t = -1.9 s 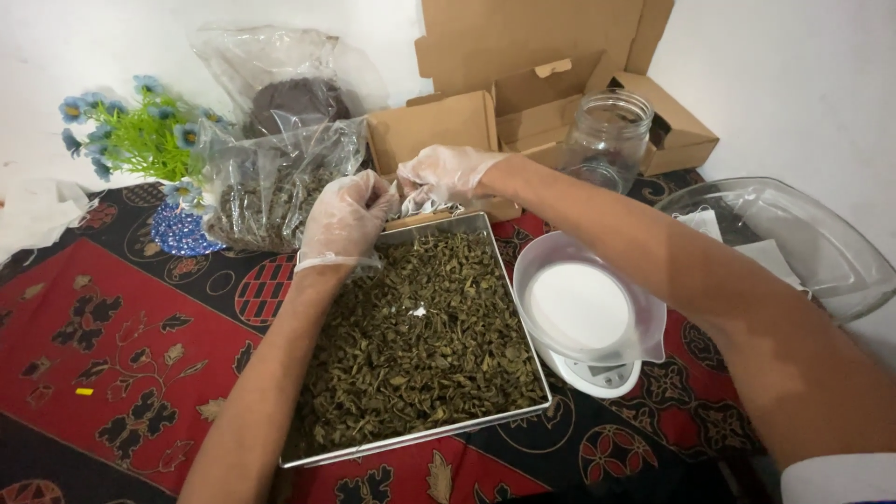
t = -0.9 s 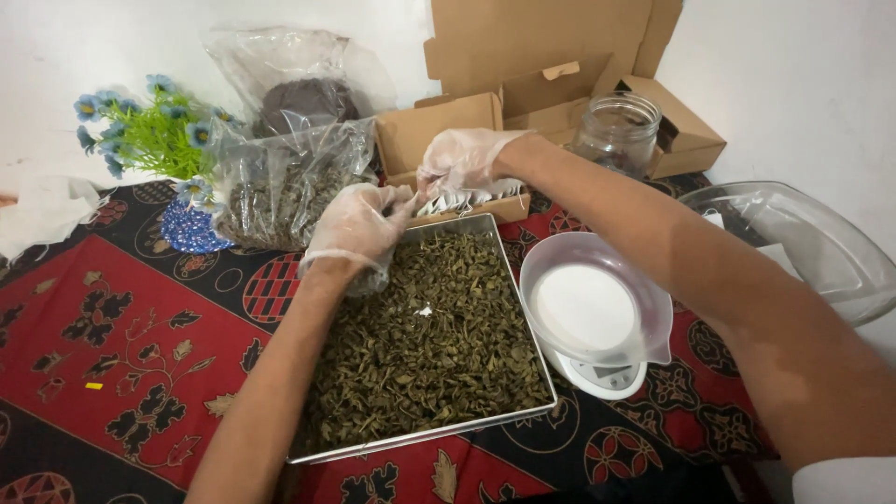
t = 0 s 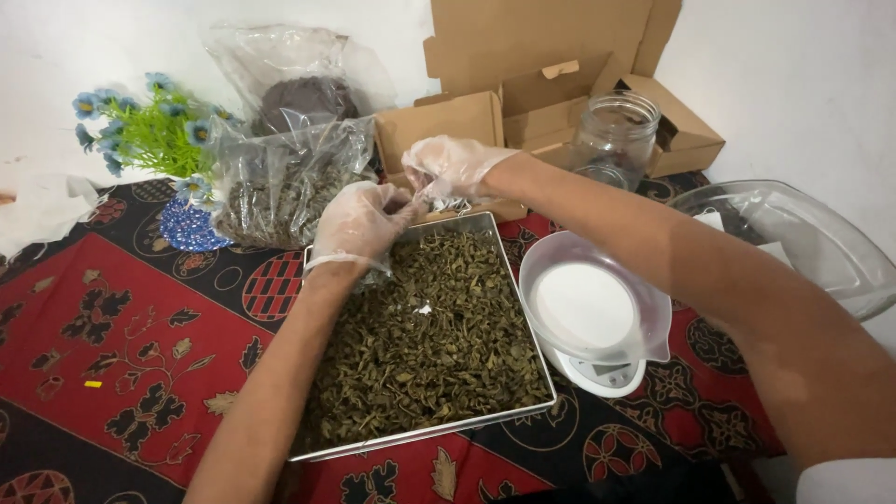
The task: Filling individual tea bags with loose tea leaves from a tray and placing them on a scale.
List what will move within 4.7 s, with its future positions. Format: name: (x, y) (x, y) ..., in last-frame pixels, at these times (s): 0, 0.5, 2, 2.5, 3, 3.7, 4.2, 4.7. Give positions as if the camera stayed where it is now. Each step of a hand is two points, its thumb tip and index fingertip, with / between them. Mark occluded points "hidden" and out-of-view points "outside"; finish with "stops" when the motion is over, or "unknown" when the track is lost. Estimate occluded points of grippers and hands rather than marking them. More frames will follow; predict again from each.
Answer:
right hand: (428, 203)/(421, 187) (445, 192)/(447, 177) (456, 201)/(449, 185) (448, 186)/(454, 184) (468, 204)/(452, 179) (448, 194)/(465, 182) (445, 188)/(466, 189) (452, 195)/(453, 170)

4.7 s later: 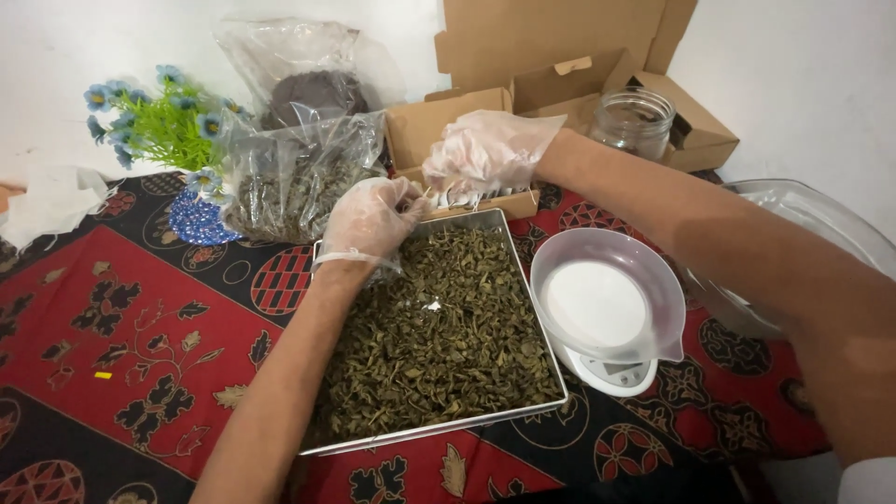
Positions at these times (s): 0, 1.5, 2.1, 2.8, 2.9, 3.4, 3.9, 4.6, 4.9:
right hand: (461, 191)/(462, 166) (451, 186)/(466, 184) (442, 199)/(450, 197) (452, 204)/(446, 192) (456, 207)/(449, 198) (450, 204)/(444, 196) (444, 206)/(438, 197) (445, 200)/(432, 187) (440, 188)/(430, 170)

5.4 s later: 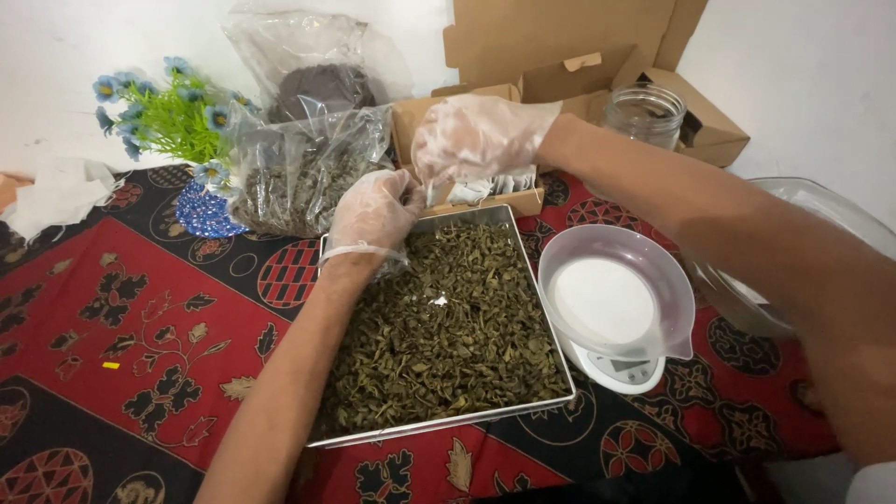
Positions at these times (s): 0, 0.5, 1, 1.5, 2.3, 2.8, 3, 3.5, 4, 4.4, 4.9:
left hand: (427, 197)/(416, 207) (419, 199)/(412, 204) (422, 202)/(414, 208) (424, 199)/(419, 205) (421, 166)/(408, 177) (417, 163)/(403, 186) (427, 180)/(423, 192) (445, 209)/(444, 196) (433, 186)/(422, 198) (420, 160)/(415, 178) (430, 241)/(431, 248)
right hand: (448, 154)/(430, 164) (460, 187)/(467, 183) (452, 189)/(460, 194) (439, 195)/(435, 166) (447, 191)/(458, 182) (433, 148)/(448, 159) (446, 137)/(444, 138) (468, 169)/(484, 176) (478, 148)/(471, 158) (492, 110)/(487, 116) (678, 177)/(721, 176)

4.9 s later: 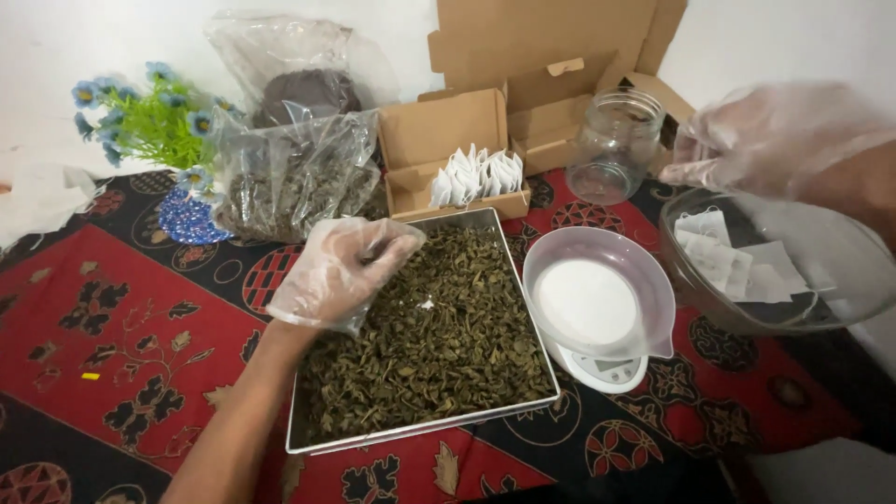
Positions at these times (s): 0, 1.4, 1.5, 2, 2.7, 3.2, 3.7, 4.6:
white drawstring tea bag: (714, 260) (714, 250) (713, 250) (716, 247) (510, 208) (494, 207) (502, 226) (487, 235)
left hand: (415, 239)/(417, 247) (383, 236)/(366, 261) (383, 236)/(367, 261) (384, 238)/(366, 261) (520, 231)/(511, 215) (462, 209)/(457, 219) (476, 219)/(462, 228) (471, 222)/(474, 222)
right hand: (658, 176)/(699, 175) (697, 257)/(715, 265) (716, 261)/(727, 265) (721, 226)/(727, 241) (588, 201)/(552, 185) (556, 225)/(533, 185) (531, 236)/(519, 200) (543, 239)/(509, 212)

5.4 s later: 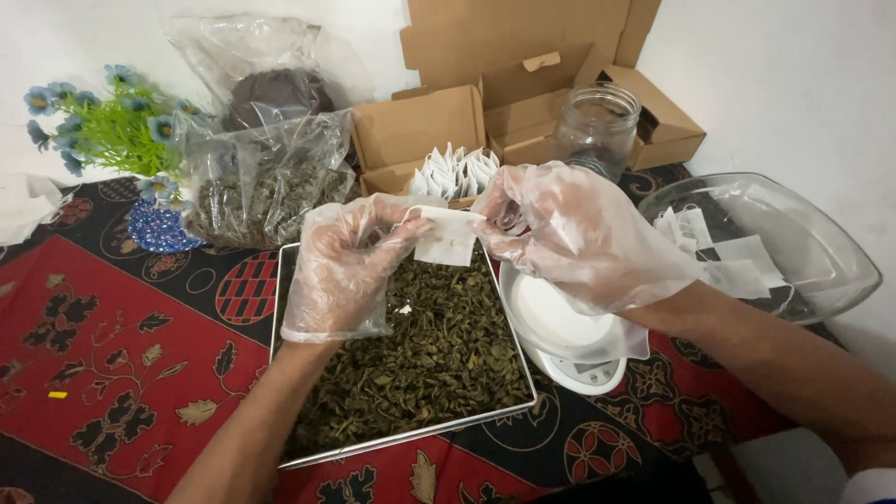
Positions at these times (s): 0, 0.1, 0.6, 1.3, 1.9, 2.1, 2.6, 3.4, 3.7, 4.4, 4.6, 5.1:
white drawstring tea bag: (447, 237) (448, 239) (449, 237) (442, 252) (445, 253) (447, 255) (466, 230) (464, 234) (460, 239) (457, 243) (462, 237) (456, 270)
left hand: (423, 223)/(424, 228) (429, 226)/(421, 233) (434, 235)/(426, 238) (430, 232)/(430, 232) (437, 236)/(431, 243) (443, 246)/(435, 248) (455, 254)/(447, 241) (450, 249)/(445, 237) (448, 246)/(442, 247) (448, 249)/(434, 252) (437, 264)/(435, 265) (429, 323)/(436, 317)
right hand: (495, 235)/(523, 250) (497, 243)/(489, 240) (517, 244)/(480, 232) (504, 268)/(477, 215) (509, 263)/(476, 216) (510, 252)/(473, 221) (528, 240)/(500, 204) (520, 272)/(493, 201) (499, 251)/(468, 236) (492, 247)/(472, 222) (506, 238)/(489, 214) (494, 270)/(473, 248)

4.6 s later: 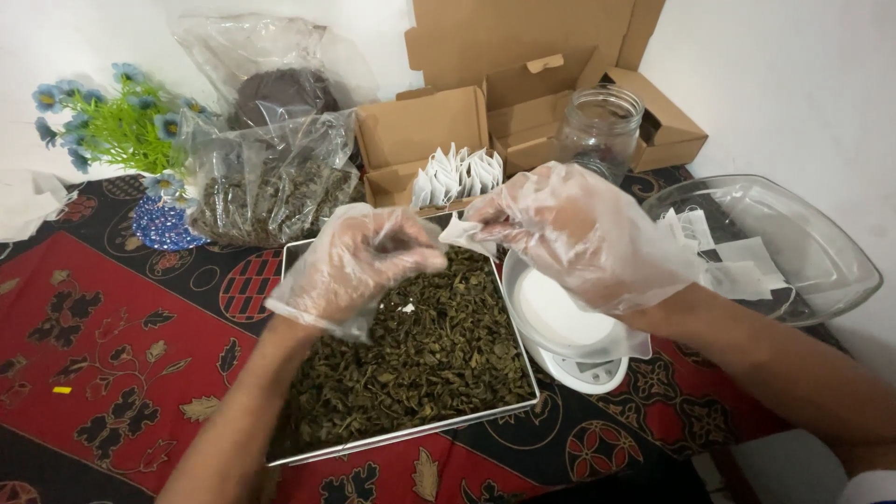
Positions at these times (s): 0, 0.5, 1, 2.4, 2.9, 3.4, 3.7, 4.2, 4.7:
white drawstring tea bag: (466, 235) (460, 268) (455, 273) (458, 282) (455, 283) (457, 277) (456, 270) (440, 279) (446, 275)
left hand: (441, 262)/(439, 263) (432, 320)/(439, 315) (414, 278)/(415, 271) (423, 258)/(426, 260) (431, 273)/(432, 265) (435, 257)/(430, 258) (438, 284)/(435, 251) (427, 254)/(428, 247) (430, 262)/(425, 257)
right hand: (509, 236)/(493, 212) (498, 268)/(477, 246) (492, 271)/(475, 249) (487, 278)/(460, 263) (483, 276)/(462, 268) (482, 272)/(458, 272) (483, 269)/(462, 262) (478, 261)/(463, 254) (462, 260)/(442, 250)

